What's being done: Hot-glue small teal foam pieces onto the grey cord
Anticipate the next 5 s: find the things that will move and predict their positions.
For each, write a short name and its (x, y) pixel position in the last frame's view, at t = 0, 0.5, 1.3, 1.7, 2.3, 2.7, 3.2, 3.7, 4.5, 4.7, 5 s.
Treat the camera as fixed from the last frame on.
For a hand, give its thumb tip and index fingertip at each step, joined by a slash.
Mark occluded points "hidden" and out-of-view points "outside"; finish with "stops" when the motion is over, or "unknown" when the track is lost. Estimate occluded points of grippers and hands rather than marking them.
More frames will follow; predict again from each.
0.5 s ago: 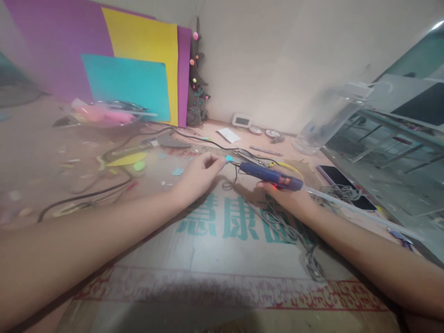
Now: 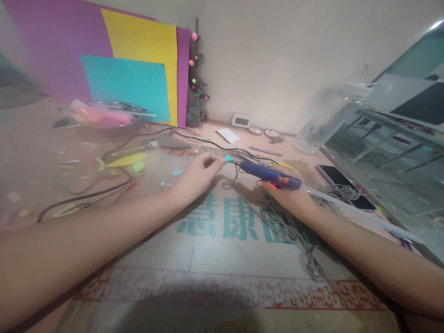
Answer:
dark blue hot glue gun: (270, 176) (270, 175) (273, 127) (250, 129) stops
small teal foam piece: (228, 158) (228, 159) (229, 159) (230, 160) (231, 160) (231, 159) (232, 160) (236, 165) (237, 168) (232, 162) (231, 159)
left hand: (225, 159)/(220, 169) (225, 160)/(221, 169) (227, 160)/(223, 168) (227, 162)/(222, 170) (227, 161)/(224, 168) (226, 160)/(223, 168) (227, 160)/(224, 167) (231, 166)/(227, 172) (233, 171)/(229, 178) (229, 165)/(226, 171) (228, 162)/(226, 169)
right hand: (256, 180)/(266, 183) (256, 179)/(267, 182) (266, 135)/(266, 143) (248, 134)/(250, 134) (259, 135)/(261, 142) (236, 170)/(238, 165) (238, 168)/(236, 163) (243, 161)/(241, 172) (240, 164)/(242, 173) (254, 154)/(250, 158) (237, 175)/(230, 185)

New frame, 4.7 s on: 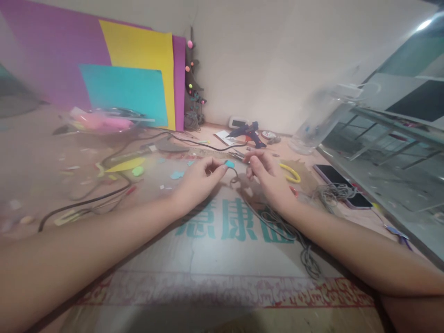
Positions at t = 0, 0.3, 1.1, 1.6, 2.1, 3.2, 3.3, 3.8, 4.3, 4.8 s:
left hand: (226, 167)/(224, 173) (226, 164)/(224, 171) (230, 171)/(225, 178) (232, 171)/(229, 181) (232, 172)/(226, 182) (231, 171)/(224, 180) (231, 171)/(224, 180) (231, 170)/(226, 181) (229, 171)/(225, 178) (230, 171)/(225, 178)
right hand: (250, 156)/(246, 160) (234, 176)/(228, 186) (239, 169)/(234, 181) (237, 169)/(236, 181) (238, 168)/(236, 181) (237, 170)/(237, 178) stops

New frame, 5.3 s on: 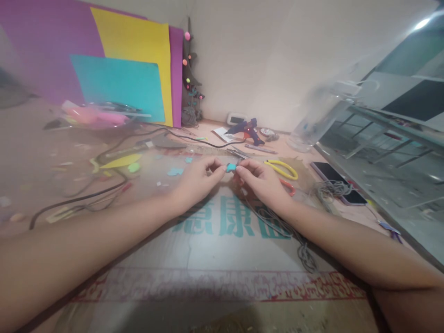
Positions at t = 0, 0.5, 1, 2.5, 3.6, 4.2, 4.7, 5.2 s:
dark blue hot glue gun: (245, 127) (245, 127) (245, 127) (245, 127) (244, 129) (270, 112) (278, 166) (272, 172)
right hand: (235, 168)/(237, 175) (236, 167)/(237, 174) (236, 167)/(238, 175) (259, 149)/(254, 147) (250, 136)/(253, 129) (261, 122)/(262, 129) (266, 172)/(267, 174) (261, 178)/(266, 182)

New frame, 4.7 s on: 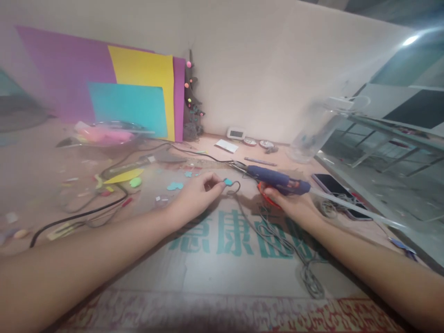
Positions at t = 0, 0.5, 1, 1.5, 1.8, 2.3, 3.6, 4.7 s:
dark blue hot glue gun: (276, 179) (270, 186) stops
right hand: (263, 186)/(265, 188) (258, 192)/(264, 196) stops

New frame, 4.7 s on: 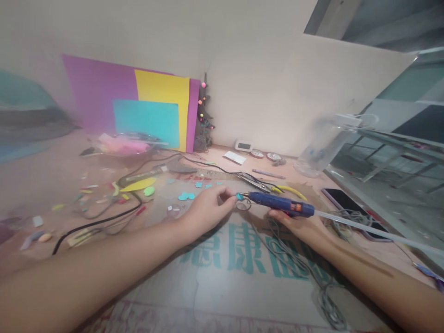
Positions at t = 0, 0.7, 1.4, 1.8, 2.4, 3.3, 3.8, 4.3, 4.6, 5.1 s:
dark blue hot glue gun: (280, 203) (286, 199) (286, 148) (255, 145) (254, 154) stops
small teal foam piece: (239, 196) (239, 194) (239, 196) (239, 196) (236, 191) (241, 200) (241, 201) (242, 200) (244, 207) (243, 200)
left hand: (234, 199)/(232, 204) (235, 197)/(232, 203) (235, 198)/(233, 204) (237, 198)/(232, 204) (234, 193)/(231, 199) (239, 201)/(233, 208) (240, 201)/(234, 209) (240, 201)/(234, 208) (240, 207)/(235, 214) (241, 201)/(235, 208)
right hand: (268, 208)/(274, 211) (273, 204)/(274, 209) (278, 154)/(277, 163) (254, 149)/(254, 150) (262, 161)/(266, 163) (257, 205)/(256, 209) (271, 179)/(268, 178) (250, 197)/(244, 197) (250, 200)/(248, 203) (251, 196)/(241, 204)

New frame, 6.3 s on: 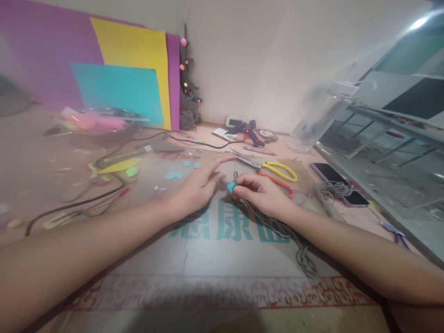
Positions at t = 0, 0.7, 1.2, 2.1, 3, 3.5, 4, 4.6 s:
small teal foam piece: (231, 187) (232, 186) (233, 184) (234, 182) (235, 181) (233, 182) (236, 178) (237, 178)
left hand: (222, 173)/(234, 161) (229, 178)/(228, 188) (232, 187)/(228, 191) (230, 177)/(226, 186) (230, 181)/(229, 188) (228, 181)/(225, 188) (226, 184)/(233, 175) (228, 175)/(231, 172)
right hand: (230, 190)/(234, 193) (234, 189)/(235, 194) (235, 186)/(234, 190) (237, 180)/(239, 185) (238, 179)/(240, 184) (240, 174)/(238, 178) (237, 177)/(239, 181) (238, 175)/(239, 181)

